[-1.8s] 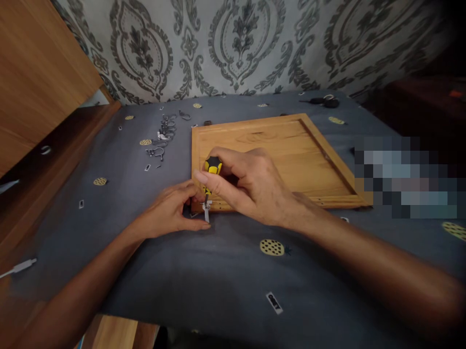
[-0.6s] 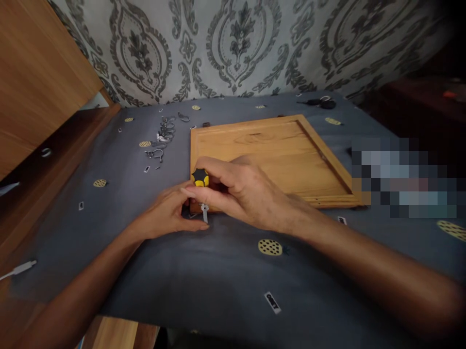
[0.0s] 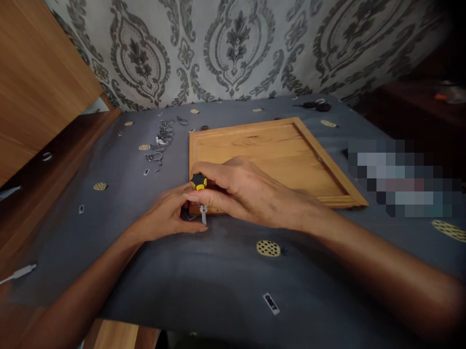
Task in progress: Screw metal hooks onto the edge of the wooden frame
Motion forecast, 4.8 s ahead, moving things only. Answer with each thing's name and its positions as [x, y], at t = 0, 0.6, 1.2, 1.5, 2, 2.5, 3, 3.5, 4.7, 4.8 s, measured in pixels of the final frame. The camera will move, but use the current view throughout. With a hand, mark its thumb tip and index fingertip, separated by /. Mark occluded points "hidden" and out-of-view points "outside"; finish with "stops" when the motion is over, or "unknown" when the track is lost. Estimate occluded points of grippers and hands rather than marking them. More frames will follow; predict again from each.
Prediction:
yellow and black screwdriver: [199, 185] [201, 186] [216, 168] [209, 173] [207, 173] [205, 178] [202, 181] [205, 183] [210, 173] [209, 174]
right hand: [183, 195]/[208, 198] [186, 195]/[207, 199] [196, 159]/[225, 175] [191, 173]/[220, 183] [188, 178]/[216, 186] [188, 182]/[212, 189] [186, 186]/[208, 193] [191, 190]/[210, 196] [190, 174]/[218, 184] [190, 175]/[219, 184]

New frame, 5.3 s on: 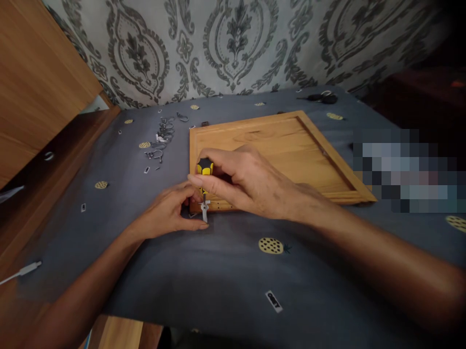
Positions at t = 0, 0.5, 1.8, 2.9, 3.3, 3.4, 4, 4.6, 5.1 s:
yellow and black screwdriver: [205, 174] [202, 180] [220, 176] [240, 179] stops
right hand: [187, 179]/[217, 187] [188, 191]/[208, 195] [212, 172]/[216, 168] [163, 169]/[162, 169] [191, 173]/[199, 174] [200, 177]/[206, 180] [207, 202]/[203, 201] [210, 204]/[197, 197] [209, 210]/[195, 206]

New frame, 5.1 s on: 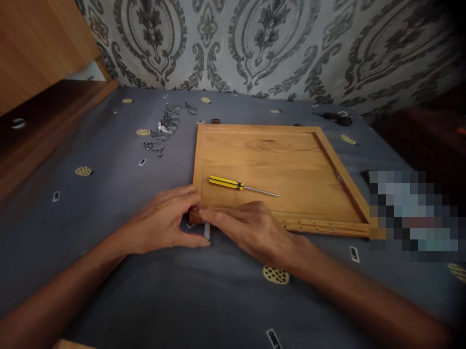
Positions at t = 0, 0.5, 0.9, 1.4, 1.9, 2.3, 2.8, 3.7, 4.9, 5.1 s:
yellow and black screwdriver: [239, 186] [239, 186] [239, 186] [239, 186] [239, 186] [239, 186] [229, 179] [236, 181] [223, 181] [225, 178]
right hand: [214, 224]/[197, 217] [212, 221]/[198, 213] [211, 223]/[211, 219] [211, 221]/[204, 225] [205, 217]/[204, 225] [206, 220]/[200, 216] [230, 182]/[230, 183] [221, 202]/[228, 192] [196, 209]/[216, 207] [195, 206]/[218, 204]

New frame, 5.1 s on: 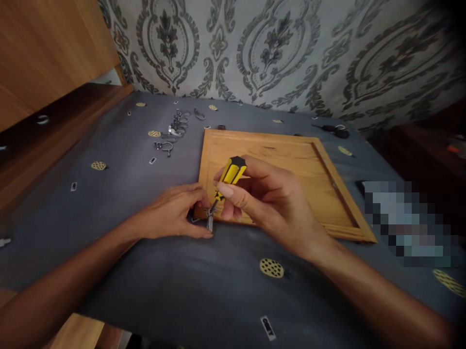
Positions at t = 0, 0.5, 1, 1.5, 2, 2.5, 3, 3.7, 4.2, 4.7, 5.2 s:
yellow and black screwdriver: [228, 180] [232, 180] [249, 172] [256, 179] [262, 171] [270, 174] [268, 176] [264, 187] [268, 189] [263, 184] [262, 184]
right hand: [209, 192]/[225, 195] [216, 174]/[217, 174] [219, 173]/[216, 163] [220, 168]/[216, 165] [219, 175]/[226, 170] [227, 174]/[234, 172] [223, 173]/[241, 178] [234, 168]/[219, 170] [231, 177]/[222, 177] [227, 188]/[214, 182] [230, 188]/[214, 181]

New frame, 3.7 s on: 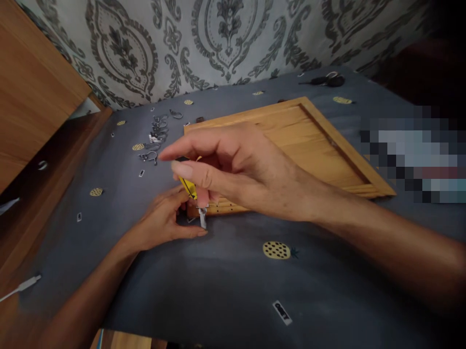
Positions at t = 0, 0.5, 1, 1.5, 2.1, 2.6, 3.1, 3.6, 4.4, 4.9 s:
right hand: [169, 169]/[164, 174] [169, 179]/[166, 180] [168, 190]/[161, 187] [173, 189]/[162, 186] [167, 197]/[174, 194] [168, 197]/[181, 196] [168, 200]/[192, 198] [170, 200]/[196, 198] [172, 202]/[186, 202] [172, 202]/[193, 198]

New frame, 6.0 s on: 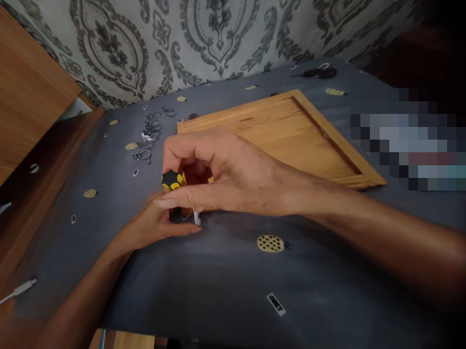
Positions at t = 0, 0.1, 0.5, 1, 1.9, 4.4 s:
right hand: [155, 195]/[174, 191] [158, 196]/[158, 191] [153, 197]/[181, 192] [159, 197]/[179, 192] [158, 207]/[193, 195] unknown

